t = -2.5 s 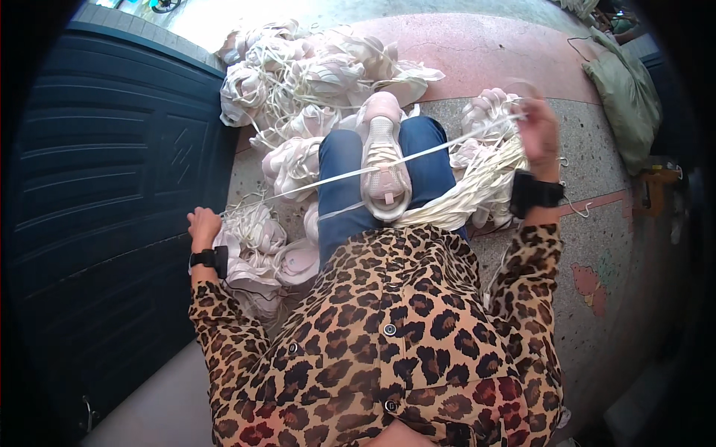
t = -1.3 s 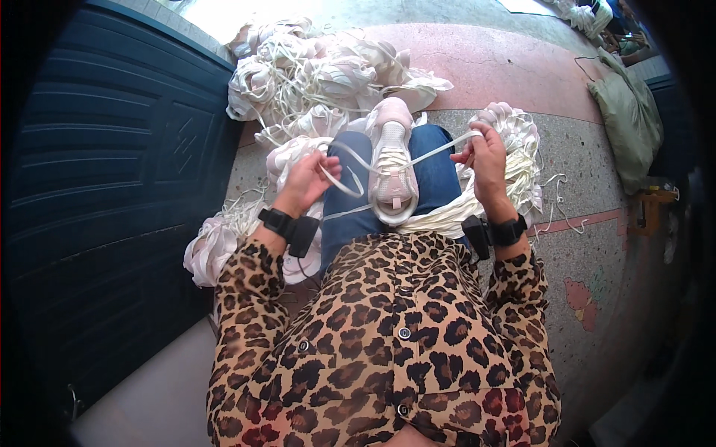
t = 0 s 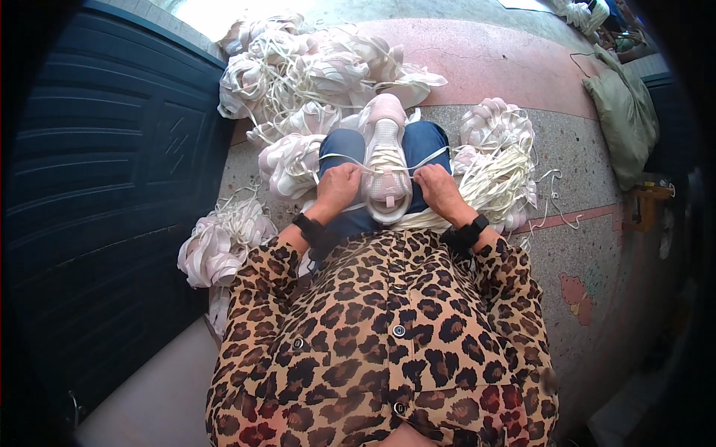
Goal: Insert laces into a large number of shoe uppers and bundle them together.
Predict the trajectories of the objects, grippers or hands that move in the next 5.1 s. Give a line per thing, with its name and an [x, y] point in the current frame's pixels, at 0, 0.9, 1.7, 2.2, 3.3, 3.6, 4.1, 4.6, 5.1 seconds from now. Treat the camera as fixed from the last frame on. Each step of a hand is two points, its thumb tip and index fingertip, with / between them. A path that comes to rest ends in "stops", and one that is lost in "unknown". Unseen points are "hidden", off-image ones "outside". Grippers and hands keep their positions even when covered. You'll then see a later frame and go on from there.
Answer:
white shoelace: [386, 163] [386, 162] [385, 160] [384, 157] [409, 165] [392, 145] [404, 152] [416, 163] [385, 166]
left hand: [358, 171]/[358, 173] [370, 187]/[363, 176] [363, 171]/[361, 170] [358, 174]/[356, 173] [363, 166]/[363, 157] [394, 159]/[395, 156] [399, 166]/[393, 166] [398, 188]/[408, 174] [269, 126]/[278, 127]
right hand: [418, 179]/[418, 180] [412, 181]/[417, 179] [405, 175]/[401, 172] [394, 169]/[394, 171] [591, 149]/[588, 177] [456, 109]/[463, 151] [467, 90]/[471, 127] [462, 32]/[478, 80] [471, 137]/[467, 138]

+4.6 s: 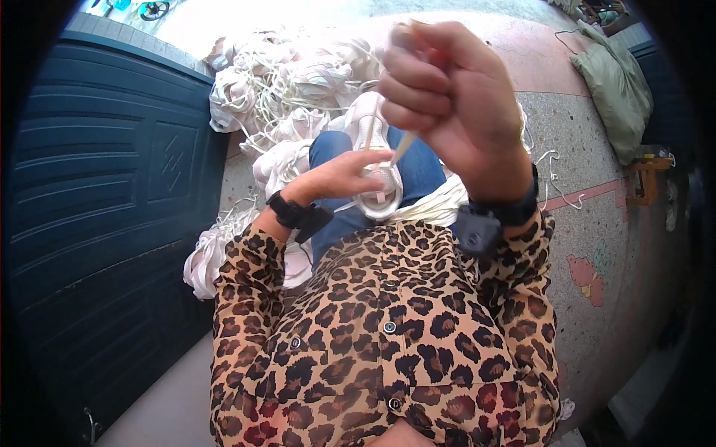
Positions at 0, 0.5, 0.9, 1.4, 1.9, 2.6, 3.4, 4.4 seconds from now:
white shoelace: [396, 156] [373, 163] [372, 162] [371, 164] [372, 162] [373, 162] [375, 158] [381, 164]
strung bundle of laced shoe uppers: [282, 161] [282, 161] [282, 161] [282, 161] [282, 161] [282, 161] [282, 161] [271, 174]
left hand: [385, 183]/[393, 169] [257, 136]/[266, 136] [344, 181]/[345, 180] [341, 184]/[341, 185] [348, 183]/[343, 187] [357, 184]/[351, 186] [367, 194]/[364, 189] [273, 216]/[275, 211]
right hand: [407, 23]/[429, 67] [455, 126]/[451, 126] [407, 171]/[404, 171] [404, 175]/[405, 177] [403, 179]/[405, 177] [398, 181]/[396, 177] [397, 188]/[397, 186] [422, 149]/[422, 141]

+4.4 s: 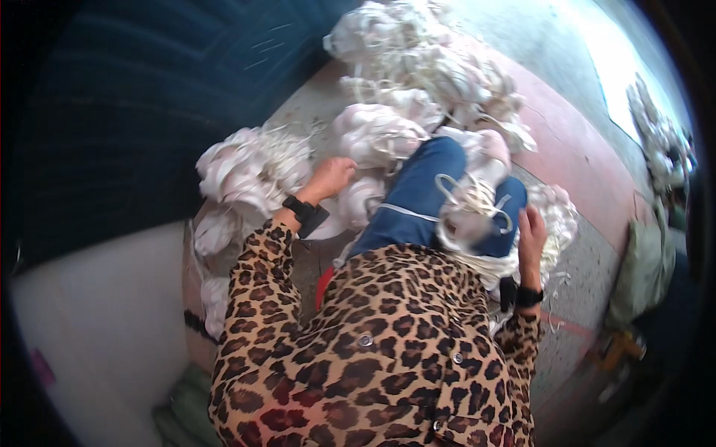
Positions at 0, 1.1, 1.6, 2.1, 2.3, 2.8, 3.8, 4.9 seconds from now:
pink and white shoe upper: [475, 196] [497, 74] [374, 16] hidden hidden hidden hidden hidden
white shoelace: [477, 201] [499, 56] hidden hidden hidden hidden hidden hidden
strung bundle of laced shoe uppers: [378, 134] [420, 96] [343, 69] [158, 214] [159, 304] [221, 352] hidden hidden
left hand: [352, 172]/[354, 168] [403, 10]/[391, 18] outside [58, 320]/[60, 328] [137, 388]/[139, 392] [219, 356]/[220, 357] [313, 104]/[311, 101] [477, 105]/[479, 105]
right hand: [517, 216]/[519, 209] [539, 98]/[545, 85] [528, 170]/[527, 164] [520, 164]/[519, 159] [522, 162]/[521, 157] [524, 160]/[523, 154] [550, 190]/[549, 185] [552, 179]/[554, 178]

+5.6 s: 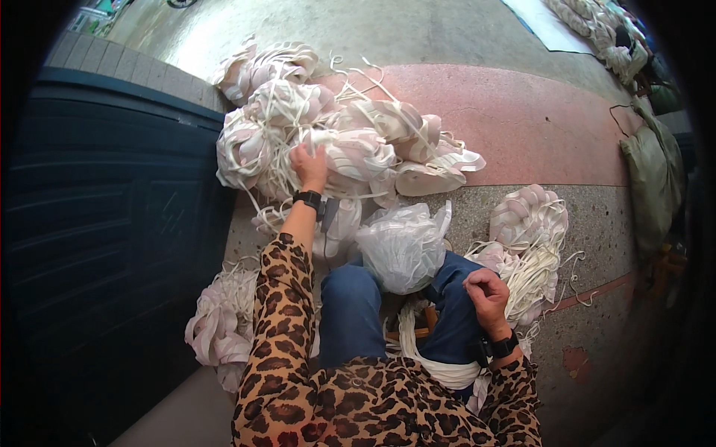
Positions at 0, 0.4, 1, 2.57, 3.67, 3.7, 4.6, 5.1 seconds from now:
tied bundle of unlaced shoe uppers: [351, 159] [364, 151] [378, 168] [381, 177] [320, 122] [317, 120] [321, 156] [307, 164]
left hand: [325, 147]/[303, 144] [334, 149]/[336, 152] [335, 152]/[338, 149] [342, 200]/[345, 196] [265, 123]/[285, 108] [249, 115]/[270, 98] [265, 263]/[282, 237] [168, 305]/[168, 281]
right hand: [469, 288]/[470, 285] [468, 285]/[469, 283] [469, 283]/[470, 282] [469, 279]/[470, 278] [472, 275]/[472, 273] [473, 275]/[472, 273] [325, 258]/[324, 239] [263, 332]/[274, 329]

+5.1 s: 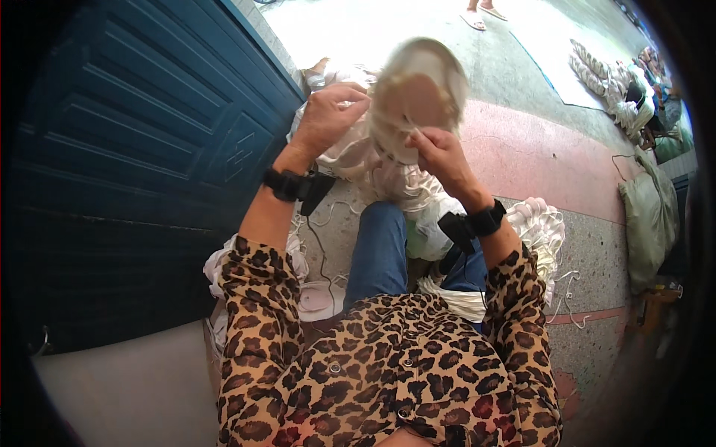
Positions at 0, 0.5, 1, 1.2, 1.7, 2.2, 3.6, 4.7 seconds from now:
tied bundle of unlaced shoe uppers: [414, 106] [441, 184] [455, 185] [431, 176] [402, 166] [368, 144] [359, 154] [443, 117]
left hand: [365, 103]/[367, 97] [375, 192]/[380, 186] [424, 203]/[418, 192] [410, 164]/[396, 156] [382, 232]/[391, 217] [340, 107]/[325, 114] [102, 9]/outside [176, 9]/[176, 16]
right hand: [411, 135]/[405, 149] [427, 236]/[429, 238] [414, 264]/[415, 252] [402, 268]/[405, 250] [387, 259]/[387, 239] [451, 200]/[449, 185] [455, 157]/[448, 159] [627, 76]/[627, 88]

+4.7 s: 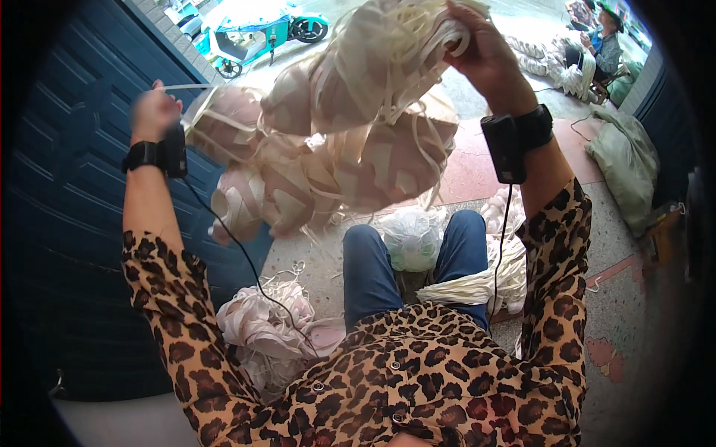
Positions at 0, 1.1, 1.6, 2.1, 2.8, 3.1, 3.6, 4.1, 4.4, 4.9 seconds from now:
tied bundle of unlaced shoe uppers: [347, 117] [381, 138] [364, 90] [363, 162] [371, 167] [375, 184] [402, 160] [390, 159] [401, 158] [394, 214]
unlaced pink and white shoe upper: hidden hidden hidden hidden hidden [367, 195] [357, 133] [387, 127] [394, 128] [292, 254]
left hand: [165, 84]/[166, 89] [357, 186]/[351, 180] [302, 156]/[306, 164] [355, 190]/[344, 211] [362, 195]/[362, 211] [386, 233]/[372, 225] [360, 153]/[355, 152] [394, 190]/[379, 162] [395, 193]/[381, 163] [296, 295]/[295, 295]
right hand: [435, 19]/[437, 26] [413, 102]/[399, 99] [458, 14]/[427, 15] [405, 145]/[401, 143] [394, 167]/[377, 172] [384, 202]/[379, 190] [410, 190]/[399, 189] [385, 171]/[376, 181] [397, 159]/[382, 163] [429, 184]/[440, 171]

